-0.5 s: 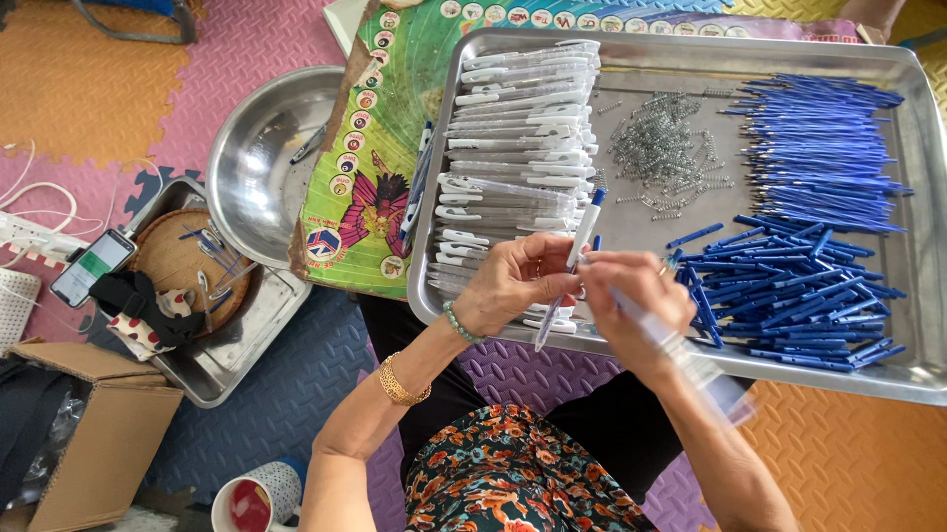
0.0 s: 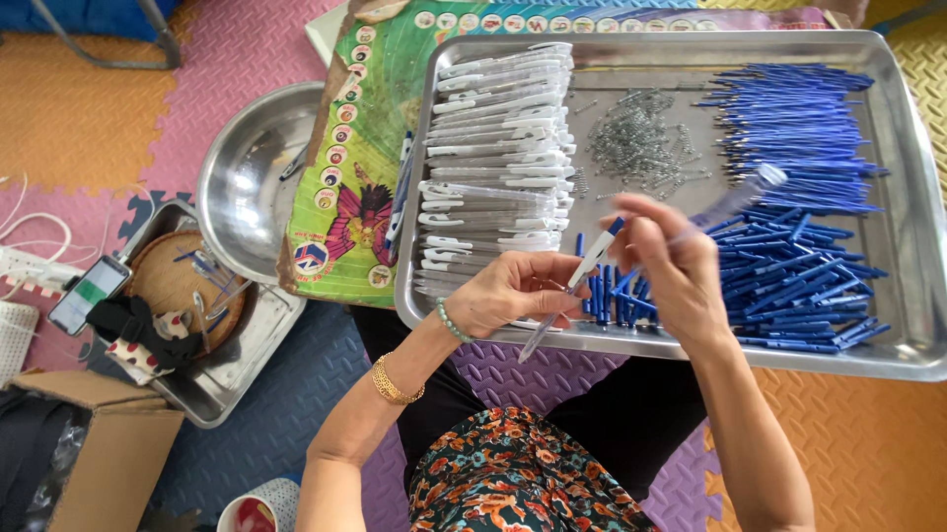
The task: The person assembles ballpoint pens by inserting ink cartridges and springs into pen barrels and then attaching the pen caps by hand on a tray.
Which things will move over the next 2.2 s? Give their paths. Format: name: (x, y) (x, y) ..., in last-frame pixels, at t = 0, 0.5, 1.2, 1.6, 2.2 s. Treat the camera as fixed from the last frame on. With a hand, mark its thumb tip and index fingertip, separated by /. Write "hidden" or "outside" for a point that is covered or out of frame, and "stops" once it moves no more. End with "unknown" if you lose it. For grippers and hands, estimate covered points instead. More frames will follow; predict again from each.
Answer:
white and clear pen barrel: (565, 297) (576, 337) (561, 303) (568, 265) (636, 171)
clear pen with blue end: (713, 216) (762, 165) (921, 186) (748, 185) (704, 163)
blue pen plunger: (614, 229) (656, 231) hidden hidden hidden
blue pen plunger: (677, 227) (677, 227) (677, 227) (677, 227) (659, 182)
left hand: (576, 304)/(592, 268) (586, 347)/(616, 270) (576, 298)/(605, 231) (590, 255)/(614, 200) (603, 145)/(614, 155)
right hand: (642, 222)/(615, 210) (700, 184)/(686, 196) (853, 213)/(848, 222) (701, 223)/(684, 208) (677, 176)/(654, 172)

